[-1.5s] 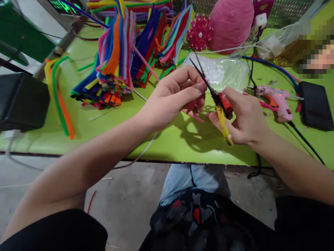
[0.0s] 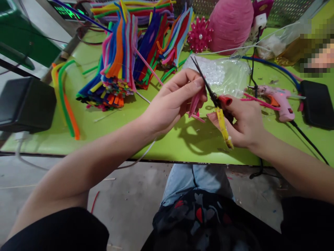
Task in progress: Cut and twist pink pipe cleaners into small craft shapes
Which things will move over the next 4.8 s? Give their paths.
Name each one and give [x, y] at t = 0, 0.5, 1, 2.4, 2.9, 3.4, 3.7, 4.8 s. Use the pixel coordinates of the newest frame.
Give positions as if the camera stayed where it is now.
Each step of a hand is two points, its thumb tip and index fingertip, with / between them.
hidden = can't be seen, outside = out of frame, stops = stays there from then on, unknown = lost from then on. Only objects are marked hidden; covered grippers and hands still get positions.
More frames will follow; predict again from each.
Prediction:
scissors with yellow and red handles: [217, 105] [218, 105] [218, 105] outside [282, 96] [218, 96] [219, 101] [218, 105]
short folded pink pipe cleaner: [197, 98] [197, 98] [197, 98] [204, 88] [206, 86] [201, 76] [204, 81] [202, 84]
left hand: [207, 75]/[196, 88] [208, 76]/[196, 91] [200, 82]/[197, 91] [202, 91]/[197, 90] [206, 91]/[204, 83] [199, 83]/[202, 89] [203, 83]/[200, 92] [204, 84]/[199, 96]
right hand: [206, 117]/[226, 121] [203, 120]/[229, 123] [203, 119]/[230, 123] [318, 84]/[314, 101] unknown

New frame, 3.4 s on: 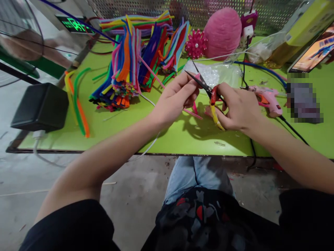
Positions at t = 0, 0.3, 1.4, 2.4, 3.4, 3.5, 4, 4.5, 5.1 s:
scissors with yellow and red handles: [212, 94] [212, 98] [212, 101] [223, 93] [221, 102] stops
short folded pink pipe cleaner: [197, 78] [200, 82] [198, 84] [199, 86] [200, 93] [200, 93] [209, 90] hidden hidden
pink pipe cleaner: [161, 84] [161, 84] [161, 84] [161, 84] [161, 84] [161, 84] [161, 84] [176, 101] [211, 87]
left hand: [195, 84]/[198, 88] [199, 84]/[196, 91] [200, 85]/[196, 94] [200, 85]/[202, 94] [201, 91]/[196, 93] [200, 90]/[194, 92] [203, 104]/[203, 101] [178, 103]/[175, 103] [203, 90]/[196, 90]
right hand: [206, 108]/[216, 101] [203, 109]/[216, 104] [205, 111]/[208, 109] [210, 103]/[229, 109] [201, 84]/[211, 86] [203, 82]/[212, 85] [203, 86]/[208, 92] [242, 76]/[252, 74] [211, 93]/[210, 99]

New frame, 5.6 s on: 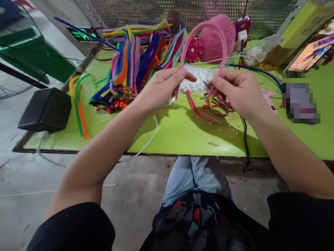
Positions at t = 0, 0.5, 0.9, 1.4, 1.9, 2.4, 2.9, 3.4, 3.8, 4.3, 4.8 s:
pink pipe cleaner: [206, 24] [202, 43] [217, 28] [203, 38] [219, 52] [199, 54] [204, 60] [215, 54] [238, 49] [239, 50] [234, 54]
left hand: [188, 68]/[196, 82] [201, 87]/[196, 100] [203, 95]/[203, 97] [202, 99]/[201, 99] [209, 102]/[206, 105] [210, 105]/[206, 109] [211, 111]/[210, 114] [210, 107]/[207, 113] [205, 99]/[207, 102] [202, 97]/[205, 101] [205, 98]/[204, 104]
right hand: [209, 79]/[208, 89] [194, 96]/[198, 102] [201, 89]/[205, 90] [200, 92]/[201, 93] [205, 83]/[203, 84] [199, 93]/[200, 86] [195, 101]/[198, 100] [201, 90]/[208, 89] [206, 83]/[213, 84] [207, 84]/[212, 88] [203, 89]/[210, 94]

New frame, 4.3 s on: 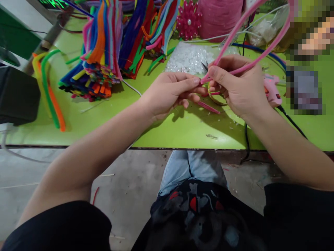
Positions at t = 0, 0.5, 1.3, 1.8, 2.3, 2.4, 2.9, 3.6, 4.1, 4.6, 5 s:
pink pipe cleaner: [258, 3] [251, 9] outside outside outside outside outside outside outside outside outside
left hand: [199, 81]/[203, 87] [203, 83]/[202, 91] [204, 88]/[200, 94] [187, 54]/[182, 66] [182, 59]/[179, 68] [181, 58]/[178, 68] [185, 67]/[181, 74] [185, 68]/[182, 75] [184, 67]/[182, 74] [185, 69]/[183, 77] [186, 70]/[184, 77]
right hand: [207, 63]/[212, 69] [201, 69]/[209, 77] [204, 73]/[209, 72] [222, 94]/[226, 92] unknown

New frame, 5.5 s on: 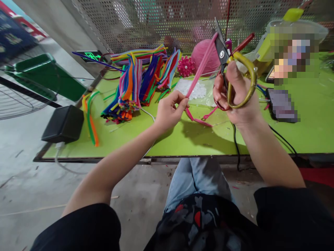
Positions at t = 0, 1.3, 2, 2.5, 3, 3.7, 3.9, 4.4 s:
scissors with yellow and red handles: [228, 63] hidden [211, 94] stops
pink pipe cleaner: [202, 66] [186, 65] [218, 76] [207, 91] [199, 104] [199, 93] [199, 94] [198, 104]
pink pipe cleaner half: hidden [184, 66] [178, 84] [176, 88] [174, 92] stops
left hand: [186, 100]/[185, 105] [186, 94]/[181, 100] [183, 99]/[180, 95] [189, 88]/[192, 85] unknown

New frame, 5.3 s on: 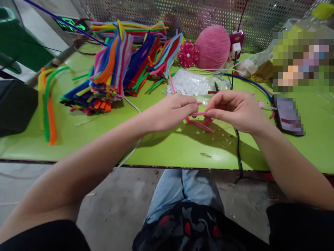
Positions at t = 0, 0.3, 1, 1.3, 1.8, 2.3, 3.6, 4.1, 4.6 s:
pink pipe cleaner: [200, 114] [202, 110] [198, 117] [190, 123] [194, 116] [199, 124] [197, 110] [202, 116] [204, 117]
left hand: [198, 106]/[190, 119] [201, 109]/[195, 123] [200, 123]/[181, 124] [202, 126]/[183, 126] [196, 120]/[197, 125] [198, 121]/[196, 127] [201, 115]/[199, 118] [202, 117]/[197, 119] [200, 122]/[196, 126]
right hand: [201, 115]/[206, 113] [201, 111]/[203, 113] [205, 119]/[197, 116] [207, 121]/[198, 119] [202, 120]/[203, 125] [199, 125]/[208, 129] [204, 115]/[205, 118] [202, 113]/[207, 122] [201, 119]/[207, 124]

